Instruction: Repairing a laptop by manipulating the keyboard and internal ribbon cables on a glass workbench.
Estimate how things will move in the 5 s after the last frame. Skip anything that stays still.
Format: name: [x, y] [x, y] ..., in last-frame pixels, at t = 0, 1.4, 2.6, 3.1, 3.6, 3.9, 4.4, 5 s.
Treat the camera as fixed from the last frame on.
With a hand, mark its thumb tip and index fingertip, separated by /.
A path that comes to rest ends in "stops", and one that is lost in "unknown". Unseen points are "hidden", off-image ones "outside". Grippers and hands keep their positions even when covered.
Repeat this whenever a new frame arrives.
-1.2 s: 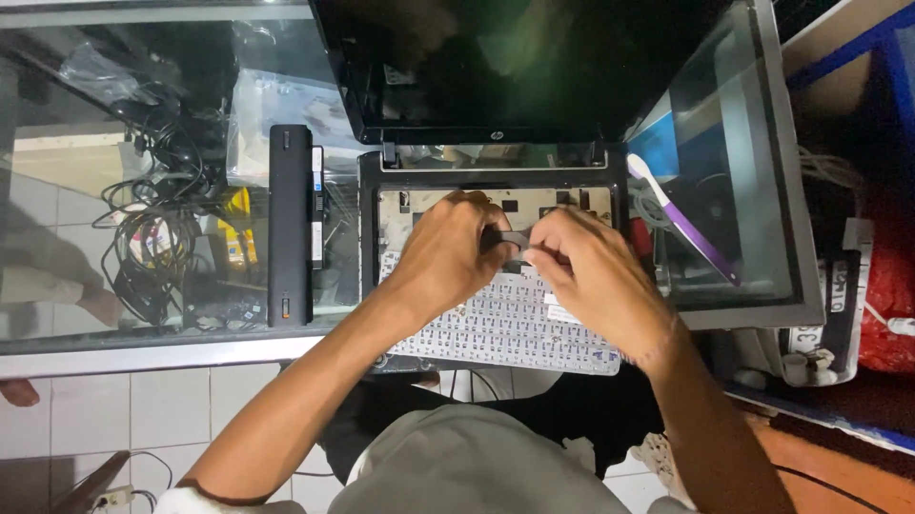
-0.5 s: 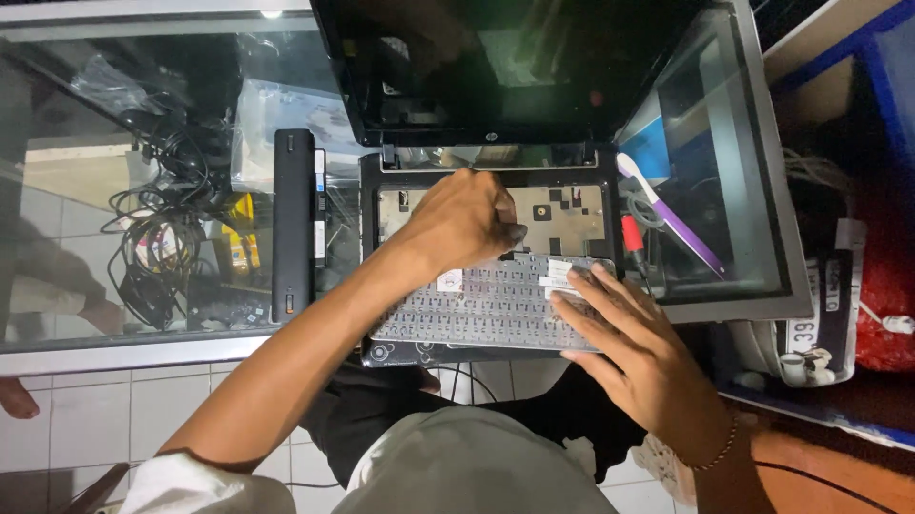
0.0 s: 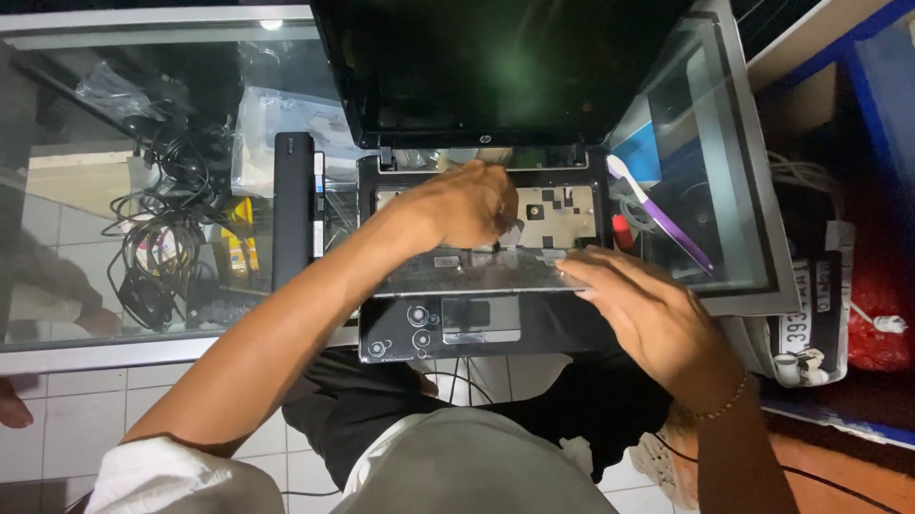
black laptop keyboard with ribbon cable: [493, 271] [504, 194] [511, 203] [508, 202] [505, 199] [502, 196] [515, 191] [519, 194]
left hand: [509, 235]/[502, 231] [469, 215]/[474, 194] [510, 211]/[516, 173] [494, 319]/[491, 317] [466, 283]/[464, 260] [469, 267]/[461, 235] [472, 249]/[477, 205] [484, 246]/[474, 251]
right hand: [588, 302]/[560, 263] [586, 193]/[569, 206] [550, 259]/[529, 241] [558, 260]/[546, 252] [544, 265]/[534, 258] [528, 262]/[526, 258] [536, 244]/[528, 231] [524, 249]/[520, 232]

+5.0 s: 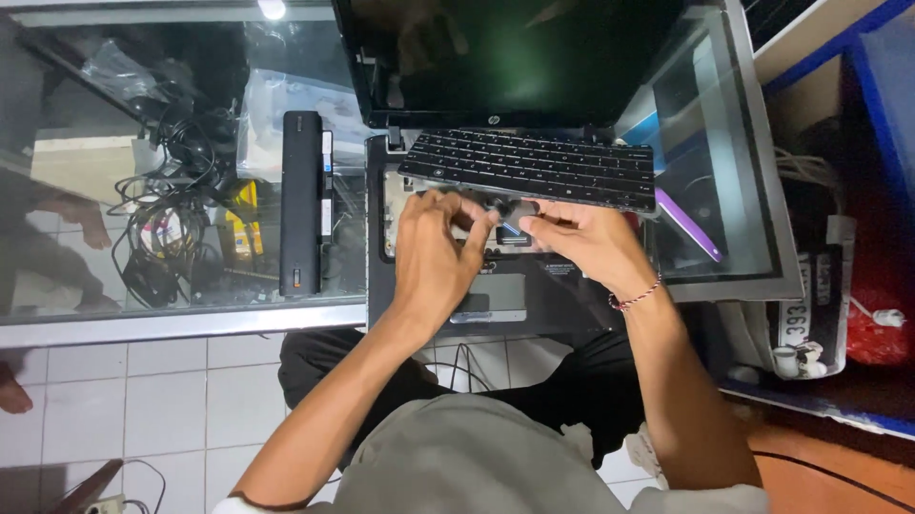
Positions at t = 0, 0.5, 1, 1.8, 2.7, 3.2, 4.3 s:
black laptop keyboard with ribbon cable: [528, 168] [530, 166] [528, 169] [524, 177] [509, 181] [525, 193] [489, 284]
left hand: [492, 219]/[482, 225] [472, 187]/[484, 196] [471, 193]/[450, 208] [467, 238]/[455, 219] [451, 222]/[443, 232] [454, 245]/[443, 217] [437, 278]/[436, 265]
right hand: [531, 225]/[526, 209] [533, 225]/[527, 218] [546, 239]/[551, 272] [550, 250]/[559, 271] [539, 238]/[534, 233] [560, 246]/[573, 233] [515, 316]/[504, 249]

